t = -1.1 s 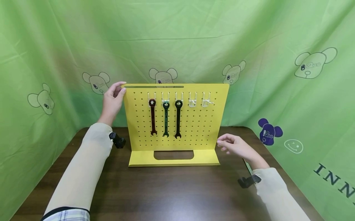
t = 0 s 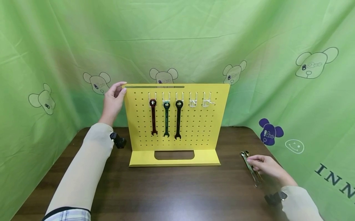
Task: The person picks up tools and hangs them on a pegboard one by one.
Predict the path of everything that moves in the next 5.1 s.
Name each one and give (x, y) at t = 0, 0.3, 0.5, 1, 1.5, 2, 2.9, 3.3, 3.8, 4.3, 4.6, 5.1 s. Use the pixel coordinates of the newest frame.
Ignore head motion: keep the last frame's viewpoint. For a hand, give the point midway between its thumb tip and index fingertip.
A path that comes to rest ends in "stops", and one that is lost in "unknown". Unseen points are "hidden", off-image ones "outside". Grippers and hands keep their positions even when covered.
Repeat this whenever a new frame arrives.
silver combination wrench: (250, 169) (250, 169) (250, 169) (250, 169) (250, 169) (252, 168) (252, 168) (250, 163) (243, 153) (227, 145) (218, 140) (206, 126)
right hand: (257, 160) (259, 163) (259, 165) (257, 167) (257, 167) (258, 165) (258, 166) (256, 161) (250, 151) (236, 143) (227, 137) (214, 125)

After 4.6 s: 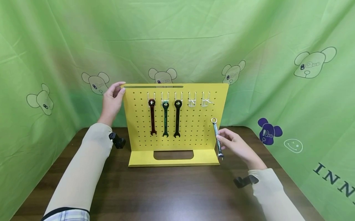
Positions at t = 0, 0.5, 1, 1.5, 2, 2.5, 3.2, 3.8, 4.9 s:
silver combination wrench: (217, 139) (205, 126) (199, 122) (196, 121) (193, 118) stops
right hand: (226, 137) (213, 125) (207, 120) (205, 120) (202, 118) (203, 118) (210, 125) (223, 136) (260, 158)

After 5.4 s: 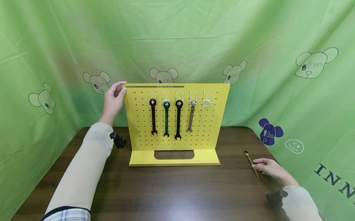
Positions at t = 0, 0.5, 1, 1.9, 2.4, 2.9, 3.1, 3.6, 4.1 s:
gold combination wrench: (253, 166) (253, 166) (254, 166) (255, 164) (249, 156) (240, 142) (235, 137) (227, 124) (220, 120)
right hand: (263, 164) (261, 168) (261, 167) (262, 163) (255, 155) (247, 142) (242, 136) (234, 123) (228, 120)

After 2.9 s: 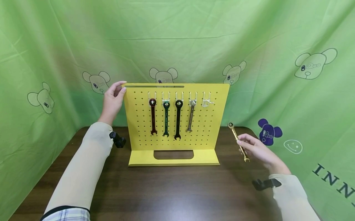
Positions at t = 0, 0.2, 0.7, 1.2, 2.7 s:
gold combination wrench: (239, 142) (234, 137) (227, 124) (220, 121) (208, 117)
right hand: (246, 142) (242, 136) (234, 124) (227, 121) (219, 120)

